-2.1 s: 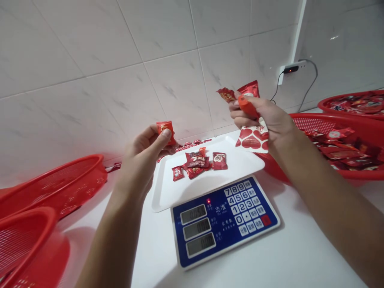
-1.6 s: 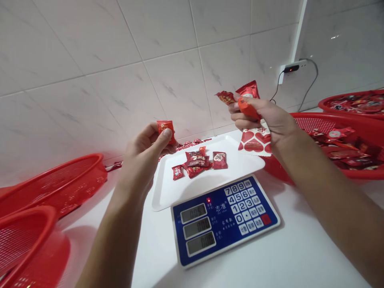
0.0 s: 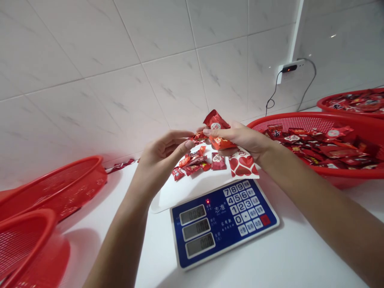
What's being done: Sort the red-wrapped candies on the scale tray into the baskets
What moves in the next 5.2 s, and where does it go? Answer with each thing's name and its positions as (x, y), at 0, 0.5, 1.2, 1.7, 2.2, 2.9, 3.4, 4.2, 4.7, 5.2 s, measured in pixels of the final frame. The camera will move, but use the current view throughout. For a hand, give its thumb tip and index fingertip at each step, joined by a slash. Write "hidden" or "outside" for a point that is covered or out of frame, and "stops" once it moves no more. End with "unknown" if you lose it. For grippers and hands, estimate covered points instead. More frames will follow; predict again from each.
handful of red and orange candies: (217, 130) (217, 130) (233, 120) (251, 105) (246, 106) (246, 105) (233, 115) (239, 108) (244, 110) (242, 109)
white packet with red hearts: (243, 166) (240, 165) (232, 147) (248, 134) (245, 138) (244, 139) (235, 148) (239, 144) (241, 140) (240, 139)
pile of dark red candies: (194, 164) (194, 164) (199, 162) (201, 160) (198, 159) (213, 157) (221, 163) (224, 166) (205, 161) (203, 168)
small red and gold candy: (199, 137) (198, 136) (217, 115) (234, 99) (228, 101) (228, 99) (217, 112) (222, 104) (230, 104) (227, 104)
left hand: (197, 142)/(197, 137) (197, 141)/(195, 134) (235, 167)/(240, 144) (215, 170)/(209, 151) (202, 160)/(204, 160) (220, 155)/(220, 153) (226, 166)/(220, 170) (239, 163)/(232, 164) (218, 155)/(215, 155) (220, 159)/(222, 161)
right hand: (199, 133)/(201, 133) (197, 131)/(201, 129) (220, 117)/(232, 122) (239, 98)/(248, 104) (232, 101)/(247, 107) (232, 97)/(248, 106) (220, 108)/(234, 115) (223, 100)/(240, 110) (232, 101)/(249, 108) (231, 102)/(245, 109)

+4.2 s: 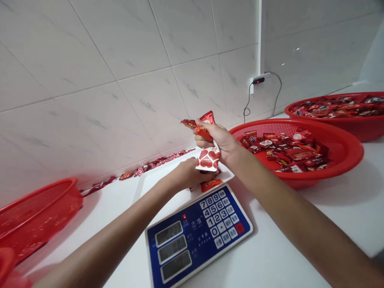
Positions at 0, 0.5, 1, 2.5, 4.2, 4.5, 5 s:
handful of red and orange candies: (205, 126) (211, 127) (210, 125) (211, 127) (198, 136) (205, 132) (197, 131)
white packet with red hearts: (208, 159) (210, 155) (210, 153) (231, 154) (198, 168) (190, 165) (174, 179)
pile of dark red candies: (201, 180) (181, 176) (178, 185) (205, 180) hidden hidden hidden
small red and gold candy: (189, 123) (198, 123) (197, 122) (199, 132) (186, 132) (194, 127) (177, 135)
left hand: (214, 176)/(208, 177) (193, 169)/(192, 169) (192, 175)/(198, 175) (208, 184)/(198, 186) unknown
right hand: (190, 120)/(206, 129) (200, 119)/(214, 126) (201, 120)/(212, 126) (199, 125)/(205, 130) (188, 127)/(199, 137) (197, 125)/(205, 132) (179, 126)/(186, 133)

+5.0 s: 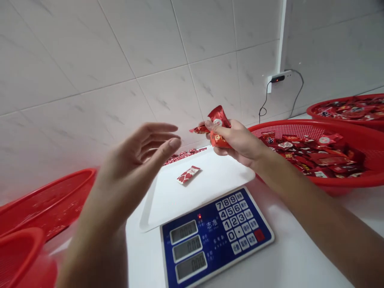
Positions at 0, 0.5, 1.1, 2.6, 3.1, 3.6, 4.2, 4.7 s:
handful of red and orange candies: (218, 126) (205, 145) (219, 133) (195, 159) (192, 180) (192, 180) hidden hidden
small red and gold candy: (200, 130) (179, 152) (202, 176) (202, 176) hidden hidden hidden hidden
bunch of assorted red candies: hidden hidden hidden hidden hidden (279, 162) (198, 143) (209, 144)
left hand: (186, 142)/(181, 133) (192, 153)/(193, 152) (187, 160)/(190, 161) (193, 153)/(193, 158) (186, 151)/(185, 149) (193, 157)/(196, 161) (201, 151)/(191, 143) (182, 165)/(181, 159)
right hand: (201, 120)/(208, 128) (182, 144)/(199, 149) (205, 126)/(204, 132) (184, 170)/(196, 174) unknown

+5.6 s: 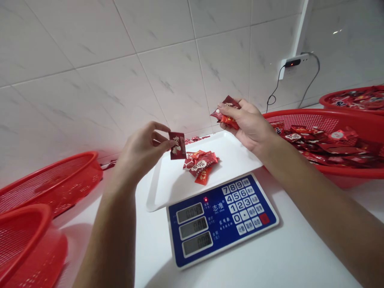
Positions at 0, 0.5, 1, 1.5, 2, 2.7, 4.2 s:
bunch of assorted red candies: (227, 113) (205, 129) (206, 135) (226, 123) (222, 122) (213, 156) hidden
maroon candy packet: (177, 146) (192, 144) hidden hidden hidden hidden hidden
pile of mixed red candy packets: (201, 165) (201, 165) (201, 165) (201, 165) (201, 165) (201, 165) (172, 142)
left hand: (175, 143)/(171, 135) (217, 142)/(200, 137) (196, 134)/(195, 138) (186, 137)/(181, 142) (184, 131)/(179, 135) (182, 143)/(176, 146) (184, 132)/(177, 135)
right hand: (217, 105)/(224, 102) (199, 116)/(206, 117) (202, 123)/(204, 126) (219, 121)/(216, 110) (216, 118)/(210, 107) (207, 152)/(202, 147) (218, 128)/(212, 127)

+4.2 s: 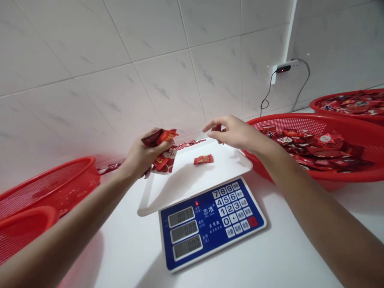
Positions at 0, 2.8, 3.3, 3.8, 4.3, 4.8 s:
large red packet with gold lettering: hidden (288, 131) (244, 122) (197, 148) (184, 142) (186, 173)
handful of small red candies: hidden (277, 113) (235, 101) (193, 126) (204, 130) (205, 124)
flat pinkish-red candy packet: hidden hidden (226, 107) (184, 129) (188, 126) (192, 122)
right hand: (208, 135)/(202, 134) (276, 117)/(267, 112) (233, 109)/(233, 102) (190, 131)/(194, 125) (197, 132)/(201, 127) (197, 122)/(202, 119)

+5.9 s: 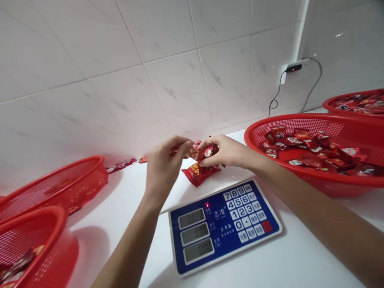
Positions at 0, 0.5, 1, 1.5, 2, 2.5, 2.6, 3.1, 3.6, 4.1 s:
handful of small red candies: (208, 152) (210, 142) (210, 141) (215, 137) (214, 138) (211, 150) (211, 151) (214, 147) (212, 142) (213, 144)
flat pinkish-red candy packet: (198, 133) (194, 141) (189, 136) (188, 163) (188, 163) (188, 163) (188, 163) (188, 163) hidden hidden
maroon candy with white print: hidden (203, 149) (201, 147) (205, 138) (205, 139) (201, 147) (200, 147) (185, 145) hidden hidden
left hand: (190, 143)/(192, 147) (190, 144)/(189, 148) (187, 144)/(190, 144) (186, 149)/(188, 150) (186, 144)/(186, 144) (202, 157)/(197, 146) (200, 157)/(197, 148) (190, 152)/(189, 149) (199, 148)/(195, 144) (199, 150)/(194, 149)
right hand: (201, 166)/(196, 155) (195, 143)/(195, 138) (195, 141)/(191, 131) (200, 135)/(196, 122) (199, 137)/(196, 123) (189, 157)/(198, 149) (189, 153)/(197, 153) (202, 146)/(196, 141) (197, 141)/(191, 133) (194, 143)/(189, 135)

